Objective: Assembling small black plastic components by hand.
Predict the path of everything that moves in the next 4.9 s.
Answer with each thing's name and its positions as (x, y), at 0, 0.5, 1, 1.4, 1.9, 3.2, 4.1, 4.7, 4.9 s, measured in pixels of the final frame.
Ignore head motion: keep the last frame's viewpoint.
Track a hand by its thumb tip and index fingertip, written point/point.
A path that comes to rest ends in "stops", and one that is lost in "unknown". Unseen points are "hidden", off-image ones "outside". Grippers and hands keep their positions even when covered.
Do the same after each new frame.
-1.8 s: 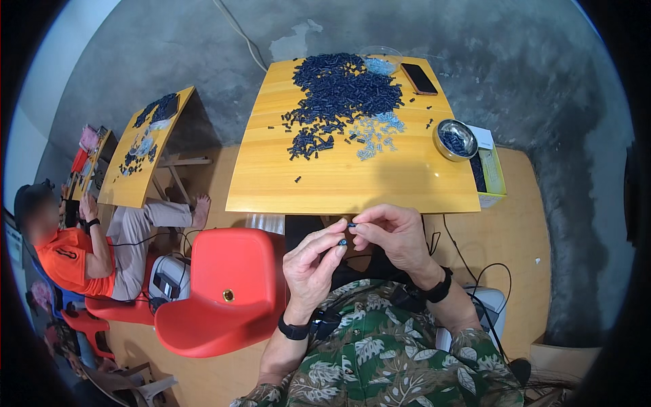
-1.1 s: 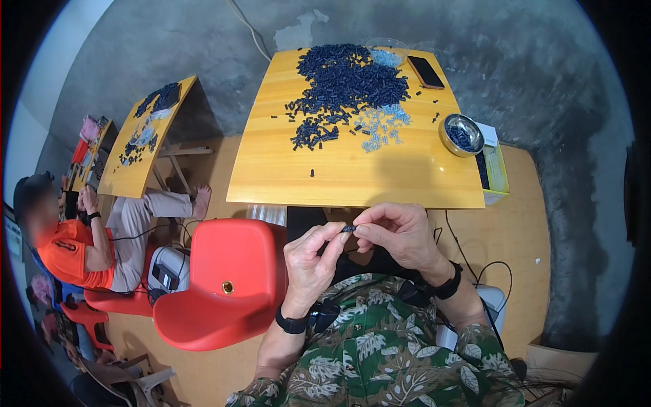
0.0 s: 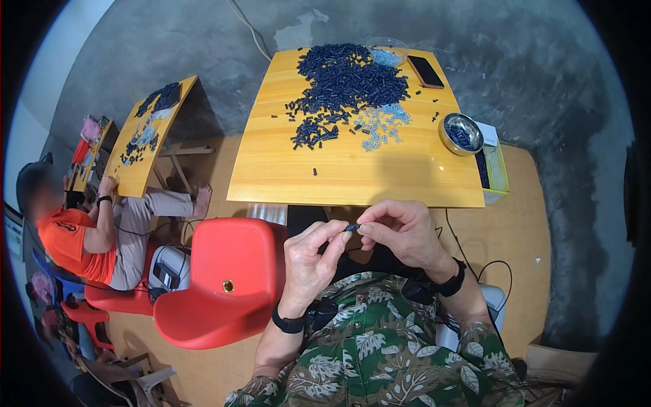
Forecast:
left hand: (345, 234)/(346, 224) (348, 235)/(349, 227) (351, 237)/(350, 230) (350, 237)/(348, 229) (347, 232)/(347, 224) (357, 241)/(351, 231) (347, 241)/(342, 231) (346, 237)/(341, 229) (351, 239)/(345, 223)
right hand: (365, 226)/(360, 223) (368, 227)/(362, 224) (364, 230)/(360, 230) (370, 221)/(365, 224) (365, 221)/(361, 224) (353, 232)/(351, 242) (346, 231)/(349, 241) (337, 229)/(343, 239) (356, 215)/(348, 225)

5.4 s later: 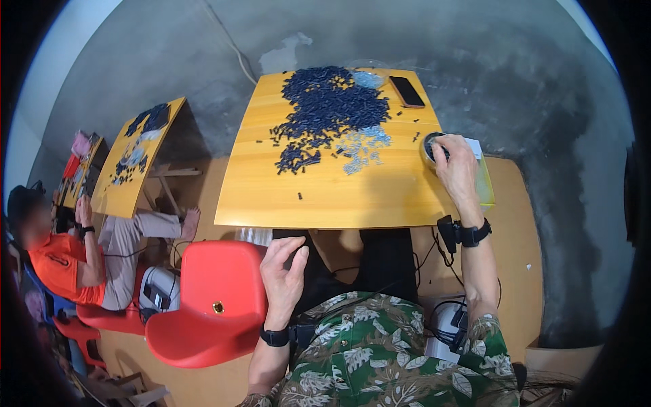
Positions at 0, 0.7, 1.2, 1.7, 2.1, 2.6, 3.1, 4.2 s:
black plastic socket piece: (300, 195) (300, 195) hidden hidden hidden (317, 240) (321, 248) (316, 247)
left hand: (304, 250)/(301, 240) (313, 249)/(312, 241) (307, 249)/(306, 240) (304, 251)/(304, 243) (305, 250)/(304, 242) (316, 245)/(316, 231) (320, 254)/(320, 243) (320, 254)/(316, 248)
right hand: (437, 145)/(436, 141) (338, 177)/(337, 179) (303, 196)/(306, 196) (346, 152)/(345, 153) (339, 151)/(340, 149) (321, 231)/(325, 236) (333, 248)/(323, 247) (378, 163)/(380, 161)

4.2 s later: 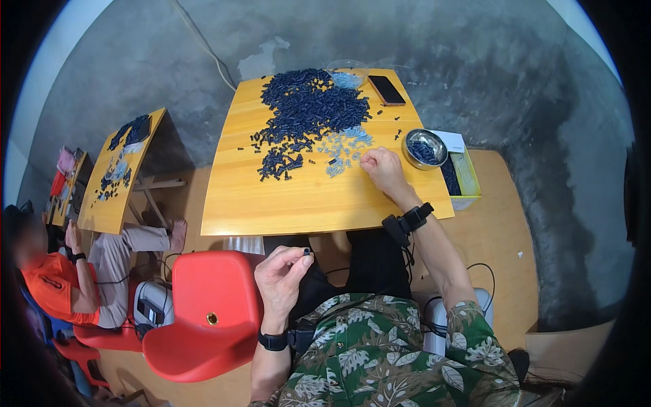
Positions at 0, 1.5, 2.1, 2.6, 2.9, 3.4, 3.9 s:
black plastic socket piece: (306, 251) (320, 259) (290, 251) (291, 252) (291, 252) (315, 254) (318, 256)
tiny light blue insert: (360, 158) (321, 257) (292, 248) (293, 249) (293, 249) (318, 252) hidden
small black plastic plug: (288, 177) (288, 177) (288, 177) (288, 178) (294, 191) (325, 247) (323, 257)
left hand: (310, 258)/(306, 252) (320, 262)/(316, 255) (294, 254)/(289, 250) (295, 256)/(289, 250) (295, 256)/(290, 252) (316, 258)/(313, 251) (318, 259)/(315, 253)
right hand: (363, 163)/(365, 161) (328, 258)/(323, 253) (310, 201)/(313, 200) (293, 180)/(293, 176) (301, 192)/(299, 189) (337, 244)/(329, 239) (335, 252)/(327, 250)

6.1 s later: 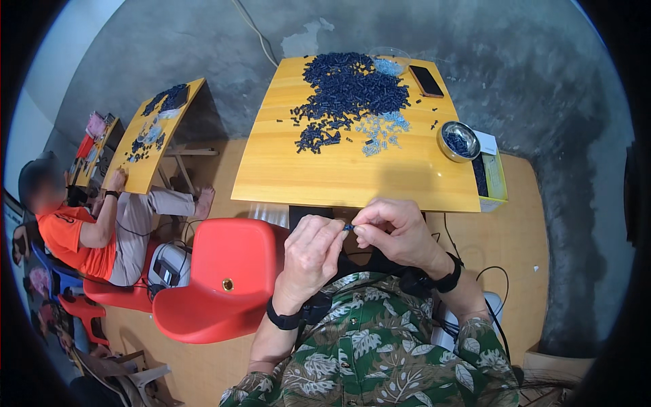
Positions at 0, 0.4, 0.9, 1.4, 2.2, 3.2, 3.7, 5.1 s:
left hand: (341, 232)/(342, 224) (345, 233)/(344, 226) (347, 235)/(346, 225) (347, 239)/(347, 230) (347, 239)/(343, 233) (334, 231)/(333, 216) (333, 223)/(333, 211) (342, 228)/(344, 213)
right hand: (359, 228)/(356, 225) (361, 226)/(358, 223) (357, 229)/(348, 230) (347, 233)/(347, 240) (338, 236)/(333, 238) (459, 138)/(457, 135) (380, 138)/(380, 140) (346, 223)/(349, 221)

